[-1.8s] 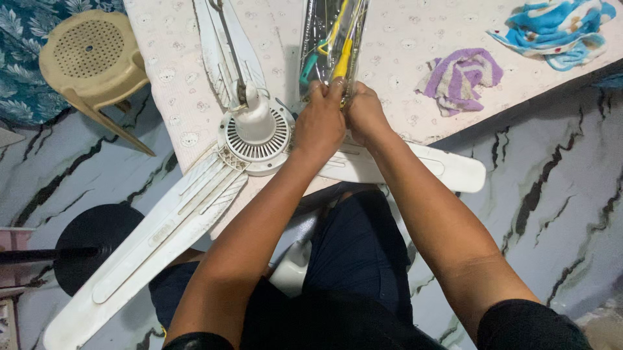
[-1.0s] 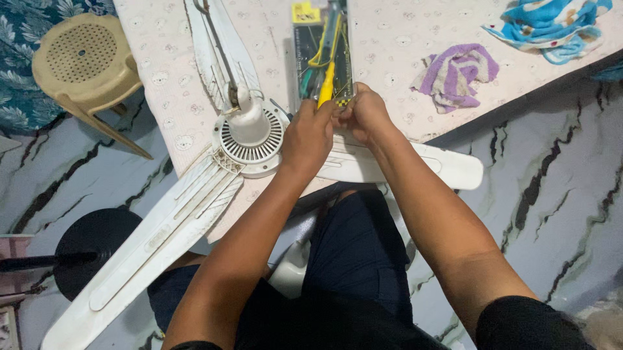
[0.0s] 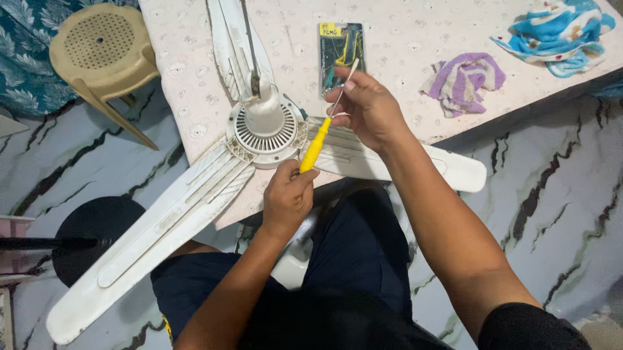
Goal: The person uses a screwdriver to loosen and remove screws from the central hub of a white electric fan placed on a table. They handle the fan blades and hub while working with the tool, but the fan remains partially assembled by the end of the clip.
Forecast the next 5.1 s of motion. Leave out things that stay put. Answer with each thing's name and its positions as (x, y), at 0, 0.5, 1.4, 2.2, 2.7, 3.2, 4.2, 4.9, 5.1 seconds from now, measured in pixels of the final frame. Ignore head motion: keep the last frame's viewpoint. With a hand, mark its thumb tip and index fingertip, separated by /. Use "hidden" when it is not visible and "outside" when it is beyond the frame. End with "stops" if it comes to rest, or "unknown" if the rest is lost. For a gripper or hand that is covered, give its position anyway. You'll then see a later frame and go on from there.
yellow-handled screwdriver: (326, 124) (329, 132) (342, 115) (327, 101) (321, 97) (320, 97) (312, 103) (315, 109) (313, 110)
left hand: (309, 178)/(316, 170) (332, 187)/(337, 177) (322, 166)/(304, 144) (321, 169)/(303, 146) (316, 168)/(302, 146) (298, 118)/(256, 85) (301, 124)/(278, 99) stops
right hand: (349, 83)/(337, 73) (335, 141)/(331, 131) (358, 111)/(354, 107) (343, 91)/(337, 87) (334, 91)/(328, 89) (323, 99)/(336, 93) (322, 98)/(329, 97) (327, 101)/(334, 93) (328, 101)/(333, 93)

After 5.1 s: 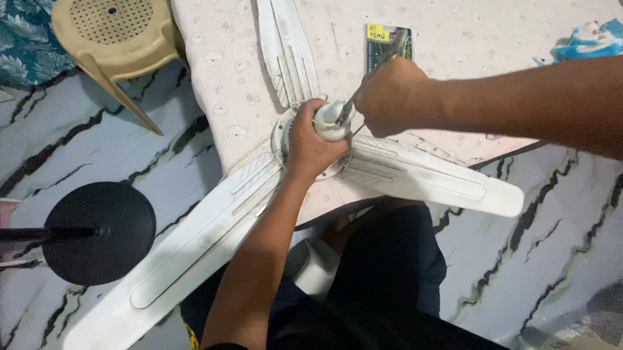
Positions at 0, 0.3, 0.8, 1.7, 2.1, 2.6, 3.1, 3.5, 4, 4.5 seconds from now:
yellow-handled screwdriver: (367, 121) (369, 117) (413, 97) (380, 117) (380, 117) hidden hidden hidden hidden hidden
black and yellow tool blister pack: (389, 56) (389, 56) (389, 56) (389, 56) (395, 53) (396, 95) (409, 105) (404, 106) (420, 113) (437, 119)
left hand: (347, 129)/(325, 103) (346, 133)/(325, 102) (343, 127)/(319, 99) (329, 145)/(297, 128) (377, 149)/(377, 134) (368, 126)/(364, 110) (364, 165)/(360, 136) (353, 169)/(346, 146) (367, 185)/(364, 173) (378, 185)/(369, 149)
right hand: (385, 113)/(390, 104) (387, 114)/(391, 110) (414, 98)/(426, 92) (391, 103)/(402, 62) (391, 98)/(394, 92) (383, 149)/(396, 145) (398, 165)/(440, 121) (392, 173)/(440, 126) (402, 163)/(437, 129) (400, 170)/(445, 145)

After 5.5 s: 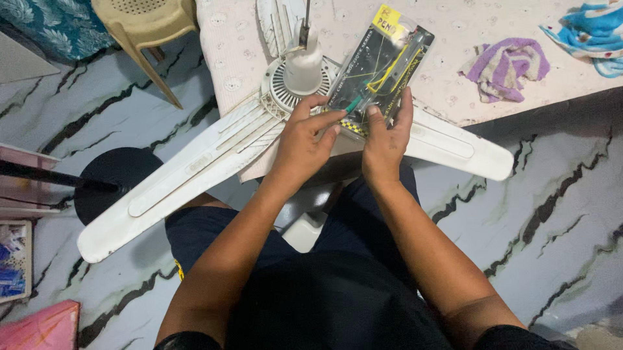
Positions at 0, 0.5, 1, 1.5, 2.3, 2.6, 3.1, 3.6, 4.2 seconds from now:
black and yellow tool blister pack: (379, 73) (378, 83) (380, 79) (380, 79) (383, 56) (396, 48) stops
left hand: (338, 129)/(343, 111) (331, 134)/(333, 123) (340, 136)/(339, 119) (341, 137)/(339, 121) (299, 99)/(292, 87) (297, 106)/(293, 97) (293, 116)/(292, 107) (301, 130)/(301, 125) (302, 150)/(297, 153)
right hand: (374, 111)/(404, 89) (374, 114)/(403, 94) (377, 114)/(406, 92) (378, 115)/(406, 94) (392, 80)/(404, 54) (401, 64)/(413, 45) (388, 51)/(402, 50) (341, 104)/(349, 87) (301, 126)/(298, 120)

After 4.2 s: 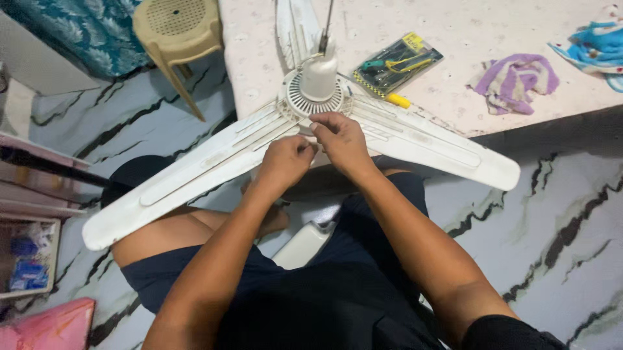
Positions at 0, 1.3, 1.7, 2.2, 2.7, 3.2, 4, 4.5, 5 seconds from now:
dark green-handled screwdriver: (349, 89) (349, 89) (355, 88) (362, 87) (371, 85) (365, 108) (362, 115) (352, 80) (341, 41)
left hand: (312, 149)/(308, 153) (321, 103)/(290, 70) (327, 106)/(300, 81) (325, 106)/(295, 84) (317, 108)/(295, 75) (329, 97)/(320, 67) (303, 101)/(294, 66) (287, 126)/(267, 111) (298, 124)/(275, 116)
right hand: (313, 126)/(309, 121) (374, 91)/(373, 87) (359, 91)/(355, 88) (358, 79)/(363, 73) (373, 89)/(370, 88) (374, 112)/(373, 106) (373, 119)/(371, 114) (386, 103)/(373, 96) (318, 55)/(331, 51)

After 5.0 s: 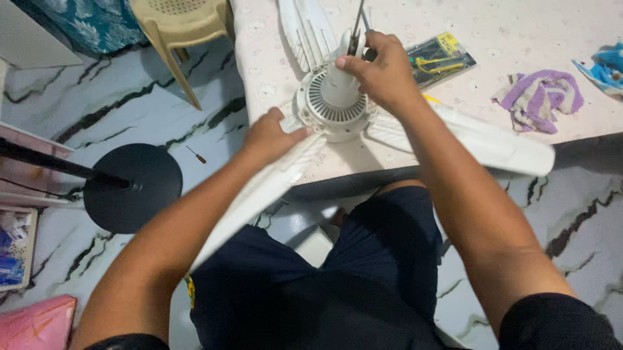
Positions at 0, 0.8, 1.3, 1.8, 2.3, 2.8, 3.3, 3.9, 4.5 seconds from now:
dark green-handled screwdriver: (371, 51) (396, 118) (365, 122) (361, 122) (359, 122) (354, 118) hidden hidden hidden
left hand: (310, 132)/(282, 120) (328, 135)/(320, 86) (335, 145)/(322, 81) (335, 147)/(321, 84) (335, 147)/(321, 84) (333, 148)/(320, 85) (327, 153)/(321, 86) (340, 106)/(345, 70) (364, 95)/(379, 68)
right hand: (342, 62)/(354, 58) (407, 123)/(397, 107) (365, 124)/(366, 115) (360, 126)/(361, 119) (359, 125)/(360, 119) (356, 122)/(351, 119) (346, 117)/(345, 109) (347, 137)/(355, 137) (353, 141)/(358, 140)

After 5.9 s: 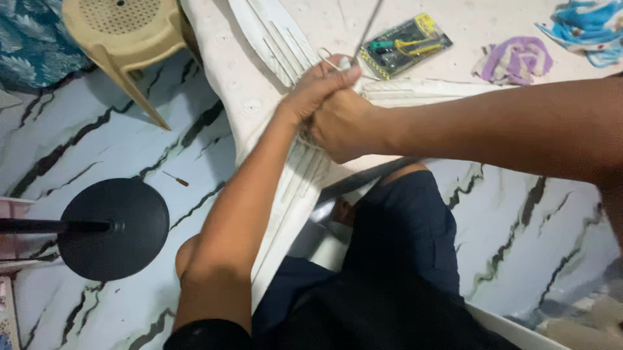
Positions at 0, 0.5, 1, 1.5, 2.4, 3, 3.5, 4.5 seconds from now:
dark green-handled screwdriver: hidden hidden (331, 107) (327, 112) (337, 114) (336, 111) (334, 101) (344, 104)
left hand: (353, 74)/(358, 65) (338, 66)/(343, 60) (309, 130)/(310, 115) (311, 118)/(314, 106) (324, 119)/(326, 110) (324, 121)/(323, 107) (313, 115)/(323, 103) (323, 125)/(317, 116)
right hand: (336, 142)/(339, 137) (337, 130)/(329, 134) (317, 113)/(328, 94) (324, 115)/(322, 75) (338, 109)/(328, 103) (327, 112)/(325, 98) (324, 109)/(329, 82) (330, 108)/(338, 78)

